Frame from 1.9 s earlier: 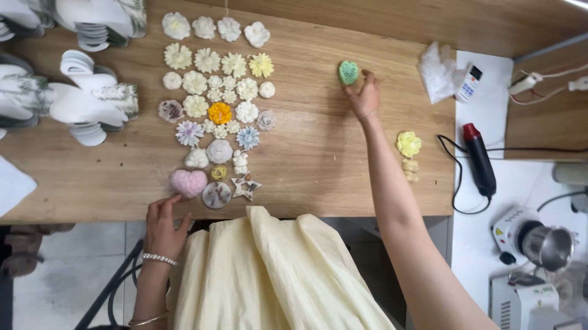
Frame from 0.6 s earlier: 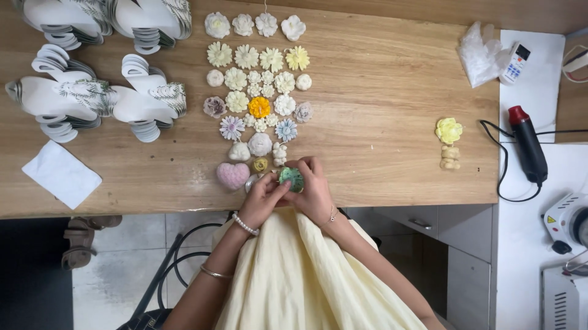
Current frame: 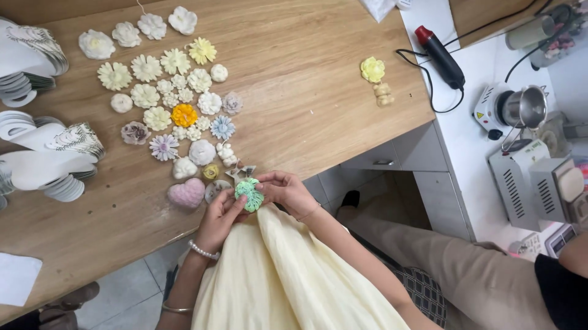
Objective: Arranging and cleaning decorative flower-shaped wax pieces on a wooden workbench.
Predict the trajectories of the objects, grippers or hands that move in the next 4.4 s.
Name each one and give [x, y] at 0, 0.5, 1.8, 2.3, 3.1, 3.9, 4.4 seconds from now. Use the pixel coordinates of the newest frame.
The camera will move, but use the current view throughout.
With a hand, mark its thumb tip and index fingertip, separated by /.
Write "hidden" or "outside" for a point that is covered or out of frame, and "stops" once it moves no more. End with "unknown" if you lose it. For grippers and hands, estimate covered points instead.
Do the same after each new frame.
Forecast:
green leaf-shaped wax piece: [249, 194] [203, 208] [154, 171] [155, 171] [148, 175] stops
left hand: [244, 199]/[245, 189] [231, 216]/[209, 189] [181, 181]/[154, 154] [178, 181]/[153, 154] [176, 188]/[144, 158] [194, 212]/[165, 179] [199, 202]/[183, 174]
right hand: [261, 186]/[256, 180] [245, 187]/[236, 187] [265, 171]/[261, 167] [262, 176]/[259, 173] [271, 171]/[267, 167] [255, 182]/[255, 160] [262, 182]/[265, 161]

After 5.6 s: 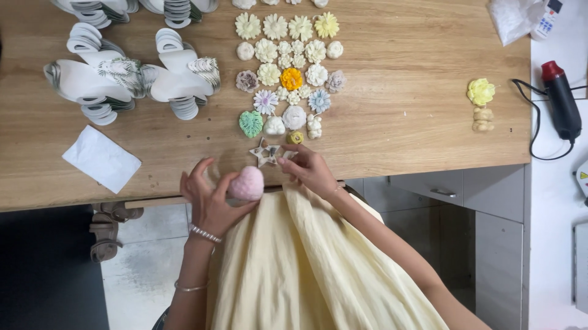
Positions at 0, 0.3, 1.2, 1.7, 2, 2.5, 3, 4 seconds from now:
pink heart-shaped wax piece: [246, 184] [309, 159] [322, 149] [319, 150] [318, 151] [321, 154] [320, 162] [304, 170]
white star-shaped wax piece: [267, 154] [277, 149] [266, 152] [266, 151] [266, 151] [268, 155] [239, 158] [239, 158]
left hand: [259, 202]/[234, 177] [305, 184]/[293, 140] [266, 166]/[261, 137] [268, 163]/[259, 138] [266, 163]/[258, 139] [262, 165]/[254, 157] [278, 170]/[279, 157] [284, 170]/[269, 157]
right hand: [283, 164]/[286, 144] [320, 167]/[317, 151] [330, 152]/[335, 143] [320, 165]/[328, 136] [319, 165]/[327, 137] [326, 160]/[334, 137] [343, 167]/[333, 149] [336, 152]/[334, 149]

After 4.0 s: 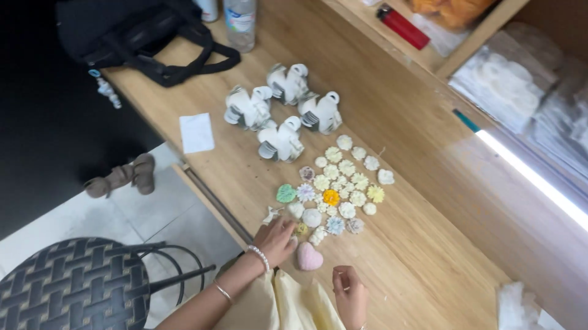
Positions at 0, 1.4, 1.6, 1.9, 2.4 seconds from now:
pink heart-shaped wax piece: [309, 258] [301, 243] [305, 239] [296, 239] [296, 239]
white paper tissue: [197, 133] hidden [220, 118] [365, 277] [443, 316]
right hand: [336, 272]/[336, 269] [298, 245]/[300, 246] [305, 240]/[311, 239] [361, 271]/[362, 257] [471, 328]/[470, 320]

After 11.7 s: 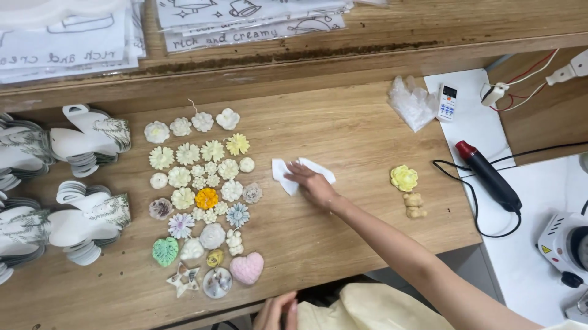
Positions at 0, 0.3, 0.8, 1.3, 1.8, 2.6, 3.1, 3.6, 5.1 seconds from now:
white paper tissue: [300, 174] [279, 120] [309, 195] [350, 195] [362, 191] [361, 179] [386, 205] [330, 250] [326, 287]
right hand: [303, 178]/[284, 169] [293, 119]/[275, 112] [316, 205]/[291, 196] [369, 209]/[352, 187] [364, 206]/[363, 186] [362, 193]/[355, 178] [387, 228]/[380, 205] [345, 272]/[333, 250] [345, 304]/[334, 286]

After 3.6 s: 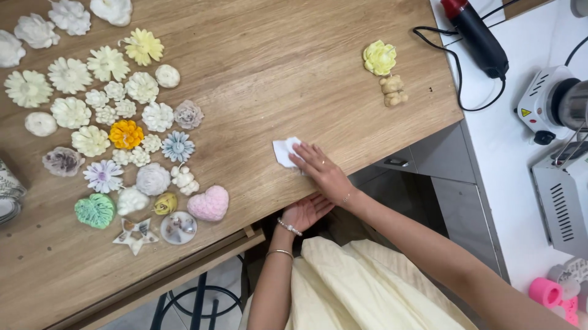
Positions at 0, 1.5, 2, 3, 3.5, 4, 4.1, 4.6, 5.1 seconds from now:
white paper tissue: [288, 152] [292, 189] [416, 82] [431, 72] [476, 61] [477, 67] [470, 81] [510, 87] [509, 102]
left hand: [304, 187]/[325, 190] [295, 198]/[312, 198] [326, 193]/[343, 195] [401, 144]/[417, 148] [409, 141]/[424, 146] [420, 133]/[437, 136] [420, 131]/[437, 135] [432, 140]/[446, 146] [447, 138]/[461, 150]
right hand: [309, 170]/[292, 152] [313, 200]/[299, 187] [425, 104]/[420, 85] [437, 98]/[433, 79] [484, 89]/[479, 61] [488, 96]/[481, 69] [486, 106]/[477, 81] [507, 119]/[511, 92] [509, 133]/[511, 109]

